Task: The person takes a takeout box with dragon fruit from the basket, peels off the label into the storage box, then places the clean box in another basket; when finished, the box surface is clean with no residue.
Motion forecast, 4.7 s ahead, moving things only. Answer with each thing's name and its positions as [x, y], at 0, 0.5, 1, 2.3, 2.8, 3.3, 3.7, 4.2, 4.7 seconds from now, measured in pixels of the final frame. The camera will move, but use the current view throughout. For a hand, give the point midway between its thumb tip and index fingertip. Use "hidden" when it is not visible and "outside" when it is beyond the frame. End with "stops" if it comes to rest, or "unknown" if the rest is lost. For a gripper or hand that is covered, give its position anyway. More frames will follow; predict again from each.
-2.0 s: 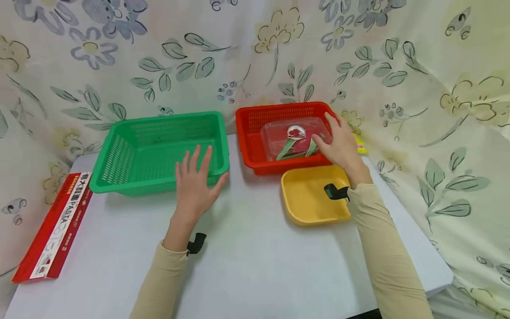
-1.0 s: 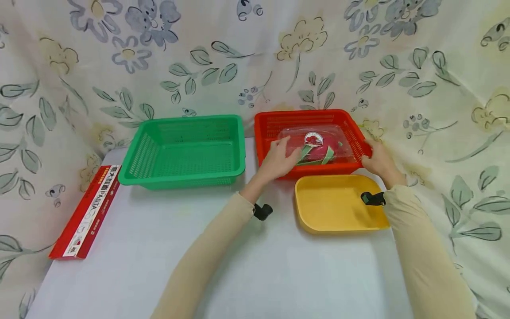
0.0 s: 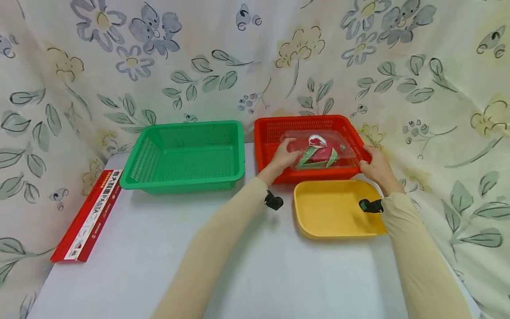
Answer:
clear plastic takeout box with dragon fruit: [318, 150] [317, 149] [313, 147] [296, 143] [270, 173] [255, 212] [246, 222] [243, 220] [240, 215]
round red and white sticker label: [317, 141] [319, 141] [314, 138] [289, 127] [261, 161] [249, 198] [241, 209] [239, 209] [235, 204]
left hand: [300, 143] [298, 140] [292, 136] [255, 132] [223, 168] [208, 202] [203, 216] stops
right hand: [363, 153] [363, 153] [365, 152] [362, 151] [361, 151] [359, 149] [364, 145] [350, 141] [318, 151]

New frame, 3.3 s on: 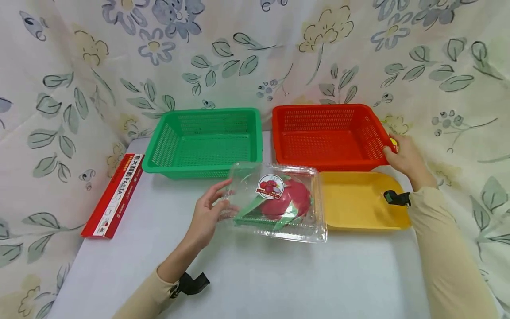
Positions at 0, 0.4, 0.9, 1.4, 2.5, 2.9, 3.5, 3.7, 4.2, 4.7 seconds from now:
clear plastic takeout box with dragon fruit: [275, 202] [265, 211] [262, 209] [259, 204] stops
round red and white sticker label: [270, 187] [261, 198] [258, 198] [254, 193] [253, 195] [253, 195] [253, 196] stops
left hand: [228, 190] [223, 203] [221, 206] [219, 204] [221, 208] stops
right hand: [385, 141] [390, 137] [376, 132] [342, 142] [278, 172] [262, 183] [256, 194] [256, 193] [258, 194] [261, 193]

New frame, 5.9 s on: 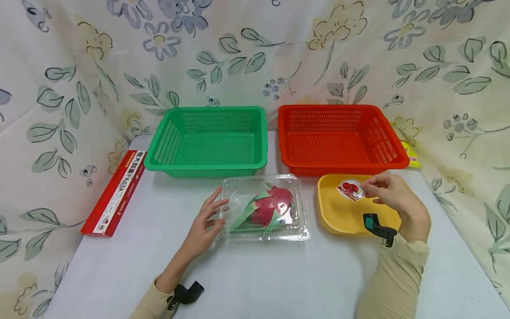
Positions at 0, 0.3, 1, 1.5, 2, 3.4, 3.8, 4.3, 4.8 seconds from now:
round red and white sticker label: [351, 190] [349, 195] [347, 202] stops
left hand: [226, 211] [225, 212] [224, 211] [224, 211] [225, 211] [223, 212] [208, 199] [156, 149] [158, 156]
right hand: [362, 188] [361, 194] [358, 202] [360, 201] [350, 184] [292, 190] stops

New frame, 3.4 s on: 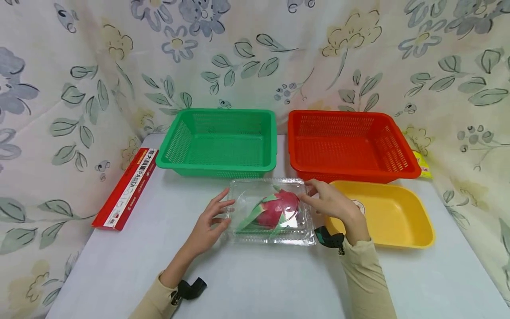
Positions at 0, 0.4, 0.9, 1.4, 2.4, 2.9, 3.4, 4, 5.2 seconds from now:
clear plastic takeout box with dragon fruit: [270, 211] [268, 212] [268, 212] [268, 211] [265, 215] [257, 217] [241, 218] [233, 185] [228, 137]
left hand: [231, 212] [217, 198] [169, 148] [170, 155] [172, 157] stops
right hand: [301, 193] [302, 193] [301, 194] [300, 193] [293, 188] [284, 187] [270, 185] [269, 153] [259, 116]

